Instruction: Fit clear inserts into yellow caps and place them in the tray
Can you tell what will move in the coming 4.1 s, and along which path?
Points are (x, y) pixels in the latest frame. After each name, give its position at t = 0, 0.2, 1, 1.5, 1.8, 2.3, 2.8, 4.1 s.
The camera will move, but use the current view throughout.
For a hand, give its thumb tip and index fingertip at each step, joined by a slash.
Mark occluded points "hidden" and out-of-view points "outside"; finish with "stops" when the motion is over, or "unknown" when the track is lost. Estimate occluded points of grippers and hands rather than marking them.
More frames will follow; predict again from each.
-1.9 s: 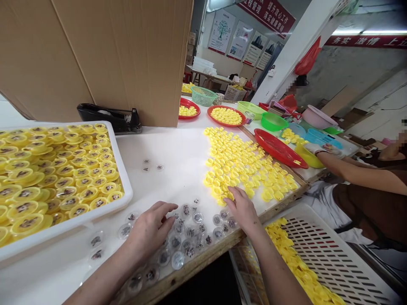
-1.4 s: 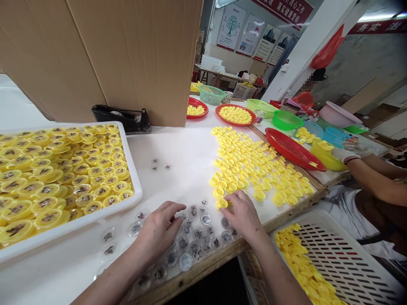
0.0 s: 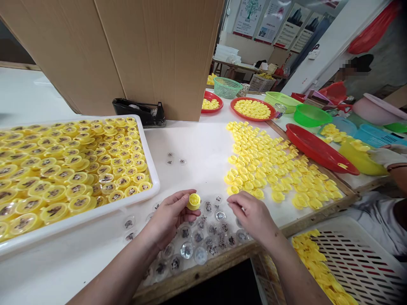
yellow plastic cap: (194, 201) (191, 200) (191, 200) (185, 194) (192, 199) (196, 203) stops
left hand: (189, 196)/(195, 192) (188, 194)/(193, 191) (189, 193)/(193, 190) (181, 188)/(187, 186) (190, 192)/(193, 189) (195, 196)/(202, 194) (198, 201)/(203, 194) (203, 208)/(203, 196)
right hand: (231, 203)/(226, 206) (224, 217)/(218, 212) (214, 216)/(208, 221) (207, 215)/(200, 221) (208, 202)/(207, 211) (202, 198)/(200, 193) (205, 207)/(196, 199) (206, 207)/(198, 202)

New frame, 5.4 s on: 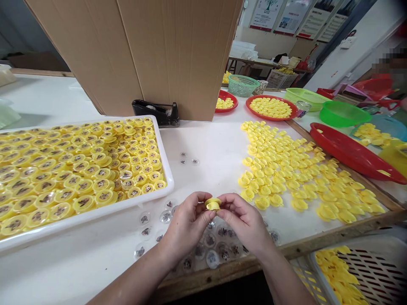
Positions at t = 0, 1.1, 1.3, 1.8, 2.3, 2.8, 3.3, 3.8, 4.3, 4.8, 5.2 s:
yellow plastic cap: (213, 204) (150, 157) (117, 141) (110, 143) (113, 136) hidden hidden hidden hidden hidden hidden
yellow plastic cap: hidden hidden hidden hidden (249, 195) (249, 195) (249, 195) (221, 210) (212, 208) (209, 211) (209, 211)
clear printed insert: hidden hidden hidden hidden hidden (260, 217) (268, 212) (235, 210) (216, 207) (209, 210) (209, 211)
left hand: (214, 211)/(213, 200) (150, 164)/(156, 158) (121, 145)/(124, 138) (111, 151)/(110, 143) (124, 141)/(119, 133) (241, 194)/(244, 185) (248, 202)/(249, 192) (229, 222)/(227, 205) (218, 218)/(218, 208) (208, 218)/(212, 200) (211, 222)/(215, 199)
right hand: (219, 210)/(217, 203) (222, 195)/(219, 186) (225, 194)/(224, 186) (230, 194)/(229, 188) (216, 205)/(212, 208) (255, 216)/(252, 210) (271, 218)/(267, 206) (238, 218)/(231, 207) (225, 213)/(212, 202) (220, 215)/(208, 205) (222, 216)/(207, 205)

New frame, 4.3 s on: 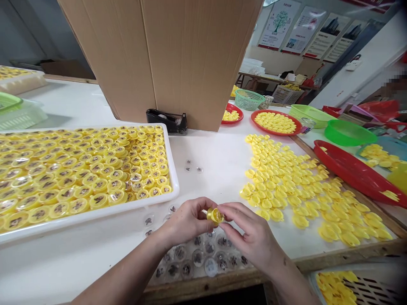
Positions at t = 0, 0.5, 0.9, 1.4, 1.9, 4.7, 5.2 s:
yellow plastic cap: (214, 216) (211, 218) (210, 218) (215, 219) (215, 212) (131, 138) hidden
left hand: (219, 226)/(219, 216) (209, 225)/(214, 208) (212, 229)/(217, 208) unknown
right hand: (226, 222)/(215, 210) (222, 223)/(211, 213) (223, 225)/(210, 212) (218, 230)/(220, 212) (218, 220)/(220, 214) unknown

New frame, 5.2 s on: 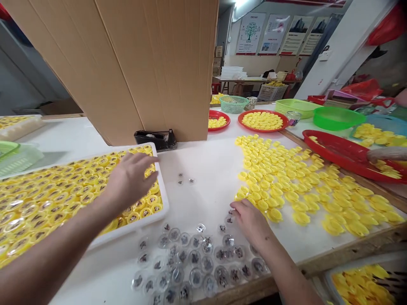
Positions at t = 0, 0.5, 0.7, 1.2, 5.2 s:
yellow plastic cap: (240, 197) (240, 197) (240, 195) (221, 215) (197, 220)
left hand: (157, 171)/(158, 162) (233, 201)/(233, 191) (241, 202)/(240, 193) (230, 222)/(224, 205) (205, 220)/(204, 211)
right hand: (236, 210)/(232, 213) (233, 228)/(228, 225) (236, 223)/(233, 222) (237, 217)/(235, 215) (201, 221)/(199, 219)

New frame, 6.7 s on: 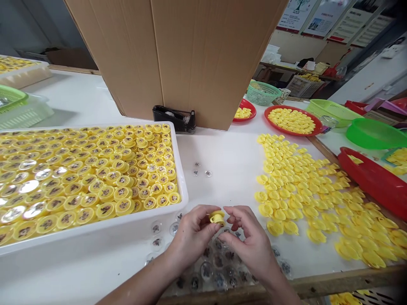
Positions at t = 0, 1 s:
right hand: (225, 229)/(224, 212) (214, 214)/(210, 213)

